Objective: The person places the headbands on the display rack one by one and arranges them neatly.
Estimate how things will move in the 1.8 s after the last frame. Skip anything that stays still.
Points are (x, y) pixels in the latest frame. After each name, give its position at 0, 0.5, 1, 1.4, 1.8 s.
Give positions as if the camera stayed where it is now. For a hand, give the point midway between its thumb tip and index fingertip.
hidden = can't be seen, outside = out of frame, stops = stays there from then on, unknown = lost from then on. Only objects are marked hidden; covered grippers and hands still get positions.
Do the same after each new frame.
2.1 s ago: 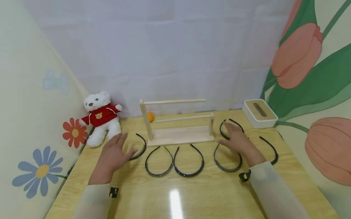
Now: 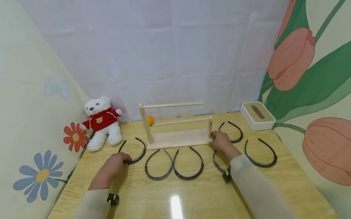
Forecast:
black toothed headband with dark beads: (133, 152) (136, 146) (129, 147) (128, 142) (118, 118)
left hand: (119, 161) (122, 155) (117, 142) (113, 137) (102, 115)

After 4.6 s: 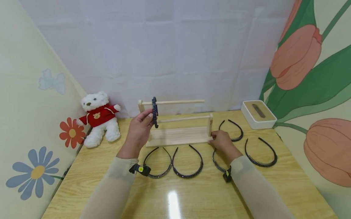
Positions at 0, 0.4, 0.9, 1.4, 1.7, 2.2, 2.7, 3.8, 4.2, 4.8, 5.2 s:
black headband with silver-blue rhinestones: (158, 163) (158, 163) (158, 163) (158, 163) (158, 163) (158, 163) (158, 163) (153, 164) (146, 157) (128, 141) (114, 111)
left hand: (143, 112) (143, 112) (142, 112) (141, 112) (141, 112) (139, 123) (140, 163) (135, 175) (126, 159) (112, 138) (98, 110)

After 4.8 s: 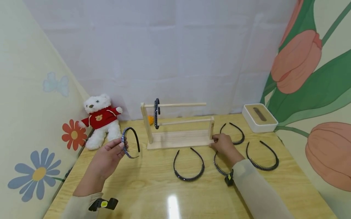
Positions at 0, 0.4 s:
black headband with silver-blue rhinestones: (130, 143) (117, 113)
left hand: (114, 140) (101, 112)

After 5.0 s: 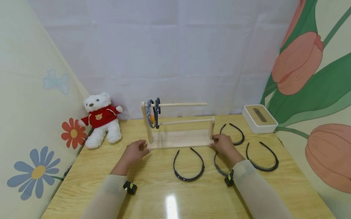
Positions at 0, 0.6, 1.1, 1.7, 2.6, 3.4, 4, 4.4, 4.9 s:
dark navy toothed headband: (189, 165) (189, 165) (189, 165) (189, 165) (189, 165) (189, 166) (182, 172) (184, 163) (214, 137)
right hand: (199, 141) (198, 141) (199, 141) (199, 141) (201, 141) (190, 168) (184, 178) (186, 164) (211, 136)

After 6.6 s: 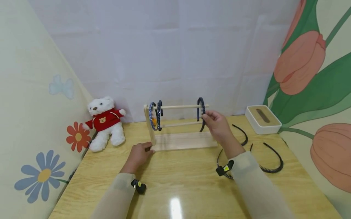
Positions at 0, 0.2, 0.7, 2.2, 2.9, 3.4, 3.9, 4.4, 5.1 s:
dark navy toothed headband: (201, 114) (192, 116) (176, 115) (168, 117) stops
right hand: (191, 116) (181, 118) (165, 116) (157, 117) (157, 118) (156, 119) (155, 119) (159, 119) (211, 156)

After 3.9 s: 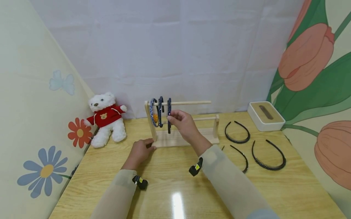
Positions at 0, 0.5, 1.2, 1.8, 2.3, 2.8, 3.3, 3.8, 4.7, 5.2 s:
black headband with pale blue rhinestones: (236, 159) (236, 159) (236, 159) (236, 162) (230, 164) (239, 149) (247, 128) (233, 105) (215, 109) (198, 111)
right hand: (156, 116) (160, 116) (212, 153) (228, 171) (223, 174) (228, 150) (237, 122) (227, 98) (205, 105) (186, 108)

